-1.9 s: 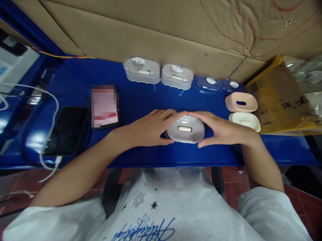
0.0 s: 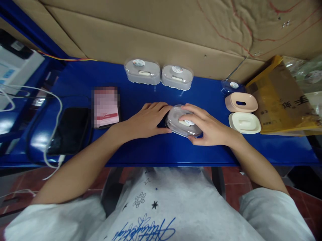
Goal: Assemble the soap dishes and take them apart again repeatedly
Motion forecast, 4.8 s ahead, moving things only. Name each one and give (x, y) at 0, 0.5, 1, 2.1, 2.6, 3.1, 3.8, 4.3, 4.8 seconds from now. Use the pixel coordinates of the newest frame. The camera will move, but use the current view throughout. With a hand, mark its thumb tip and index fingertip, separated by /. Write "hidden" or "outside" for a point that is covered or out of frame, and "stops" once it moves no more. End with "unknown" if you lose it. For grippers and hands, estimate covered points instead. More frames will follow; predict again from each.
grey oval soap dish: (183, 125) (182, 125) (181, 125) (206, 84) stops
clear lid with sticker: (185, 121) (183, 121) (182, 122) (207, 78) stops
peach oval soap dish: (241, 102) (241, 102) (241, 102) (241, 102) (240, 102) (210, 107) (207, 102) (186, 121) (185, 122)
cream oval tray: (245, 123) (245, 123) (245, 123) (245, 123) (245, 123) (245, 123) (187, 123) stops
left hand: (174, 130)/(174, 109) (173, 129)/(174, 105) (172, 129)/(179, 103) (169, 126)/(179, 109) (169, 126)/(178, 111) (171, 128)/(181, 113) (176, 134)/(175, 124) (178, 136)/(184, 101) (177, 135)/(184, 108)
right hand: (190, 136)/(178, 121) (189, 136)/(176, 122) (186, 136)/(176, 121) (245, 94)/(239, 85) (243, 120)/(240, 105) (205, 116)/(205, 113) (202, 120)/(204, 95) (188, 136)/(181, 114) (188, 138)/(182, 114)

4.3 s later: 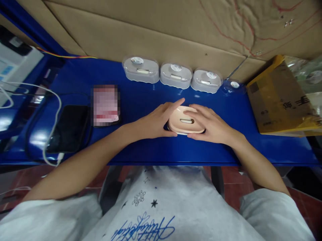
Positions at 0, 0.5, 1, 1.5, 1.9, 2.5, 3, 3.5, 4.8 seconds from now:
clear lid with sticker: (233, 87) (233, 87) (233, 87) (233, 87) (231, 87) (234, 127) (226, 121) (215, 108) (188, 120)
left hand: (178, 135)/(184, 100) (177, 134)/(184, 107) (179, 135)/(184, 107) (178, 136)/(184, 108) (176, 134)/(182, 110) (176, 135)/(182, 110) (176, 135)/(183, 110) (177, 135)/(183, 108) (178, 137)/(183, 102)
right hand: (188, 136)/(182, 113) (188, 137)/(182, 113) (187, 137)/(182, 115) (189, 142)/(182, 112) (222, 97)/(227, 85) (222, 111)/(228, 94) (225, 119)/(223, 110) (214, 123)/(215, 99) (193, 138)/(184, 113)

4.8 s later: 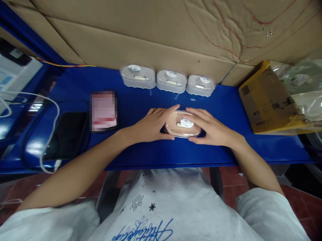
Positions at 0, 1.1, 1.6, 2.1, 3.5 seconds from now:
peach oval soap dish: (182, 126) (183, 125) (183, 125) (223, 103) (225, 90)
clear lid with sticker: (184, 123) (185, 122) (185, 121) (228, 99) (228, 84)
left hand: (176, 139)/(178, 106) (175, 140)/(179, 111) (177, 139)/(180, 108) (174, 134)/(182, 114) (170, 127)/(178, 113)
right hand: (189, 140)/(180, 116) (187, 140)/(180, 115) (187, 140)/(180, 115) (226, 110)/(229, 95) (202, 108)/(197, 109)

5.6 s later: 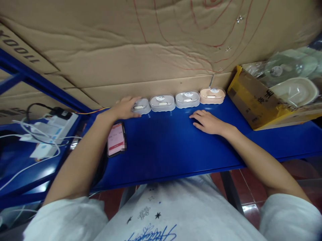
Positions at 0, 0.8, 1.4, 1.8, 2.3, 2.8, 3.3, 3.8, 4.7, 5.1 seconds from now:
grey oval soap dish: (141, 108) (181, 144) (175, 139) (178, 138) (179, 141) (180, 141) (175, 133) (171, 128) (180, 118) (191, 109)
clear lid with sticker: (140, 102) (181, 141) (178, 135) (181, 133) (196, 113) (189, 115) (135, 107) stops
cream oval tray: hidden hidden hidden hidden (181, 141) (182, 141) (178, 134) (176, 129) (168, 127) (177, 134)
left hand: (141, 116)/(141, 98) (180, 154)/(182, 134) (175, 155)/(172, 125) (176, 153)/(172, 121) (175, 156)/(176, 122) (176, 155)/(177, 124) (174, 149)/(168, 117) (172, 141)/(166, 113) (167, 139)/(162, 113) (169, 146)/(168, 123)
right hand: (193, 124)/(189, 119) (183, 130)/(176, 124) (182, 150)/(173, 128) (182, 148)/(174, 127) (194, 123)/(193, 108) (188, 132)/(181, 116) (180, 146)/(172, 133) (177, 144)/(170, 123) (183, 130)/(181, 111) (190, 116)/(192, 103)

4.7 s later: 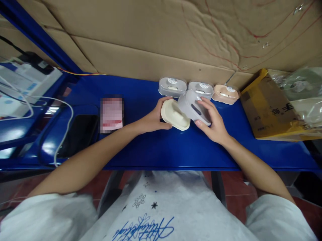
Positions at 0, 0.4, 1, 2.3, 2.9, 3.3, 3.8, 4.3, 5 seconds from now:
grey oval soap dish: (194, 108) (204, 102) (197, 110) (149, 125) (139, 120) stops
cream oval tray: (175, 115) (181, 125) (186, 135) (145, 101) (138, 100) stops
clear lid with sticker: (173, 83) (173, 83) (173, 83) (173, 83) (173, 83) (173, 83) (169, 82) (169, 83) (186, 88)
left hand: (174, 129)/(174, 98) (172, 136)/(175, 111) (180, 146)/(187, 126) (143, 108)/(142, 95) (126, 94)/(121, 84) (129, 99)/(120, 91) (121, 95)/(119, 90) (122, 100)/(106, 81) (162, 101)/(165, 77)
right hand: (195, 123)/(197, 101) (203, 109)/(206, 97) (197, 127)/(198, 105) (153, 138)/(147, 122) (143, 132)/(135, 114) (148, 121)/(142, 102) (170, 94)/(172, 79) (169, 95)/(172, 80) (179, 99)/(185, 81)

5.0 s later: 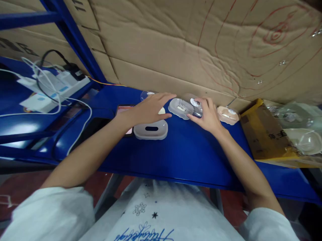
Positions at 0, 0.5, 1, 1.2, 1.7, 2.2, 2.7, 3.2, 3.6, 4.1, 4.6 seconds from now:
grey oval soap dish: (180, 109) (191, 129) (196, 146) (196, 146) (194, 145) (194, 138) (199, 131) (202, 128) (202, 122) (205, 123) (202, 128)
clear lid with sticker: (195, 106) (197, 98) (176, 102) (176, 102) stops
cream oval tray: hidden hidden hidden (195, 146) (195, 143) (195, 140) (192, 141) (192, 139) (192, 138) (187, 128) (178, 117)
left hand: (174, 114)/(179, 95) (190, 138)/(199, 137) (192, 158)/(200, 151) (189, 157)/(200, 140) (190, 158)/(195, 130) (193, 152)/(190, 120) (190, 151)/(189, 119) (187, 148)/(190, 128) (187, 148)/(188, 146) (193, 150)/(194, 143) (190, 145)/(189, 141)
right hand: (188, 114)/(194, 100) (191, 106)/(198, 94) (174, 109)/(174, 99) (173, 110)/(175, 99) (191, 146)/(185, 131) (192, 151)/(190, 130) (202, 139)/(196, 125) (201, 135)/(200, 123) (198, 132)/(202, 116) (202, 134)/(204, 118) (200, 138)/(201, 122)

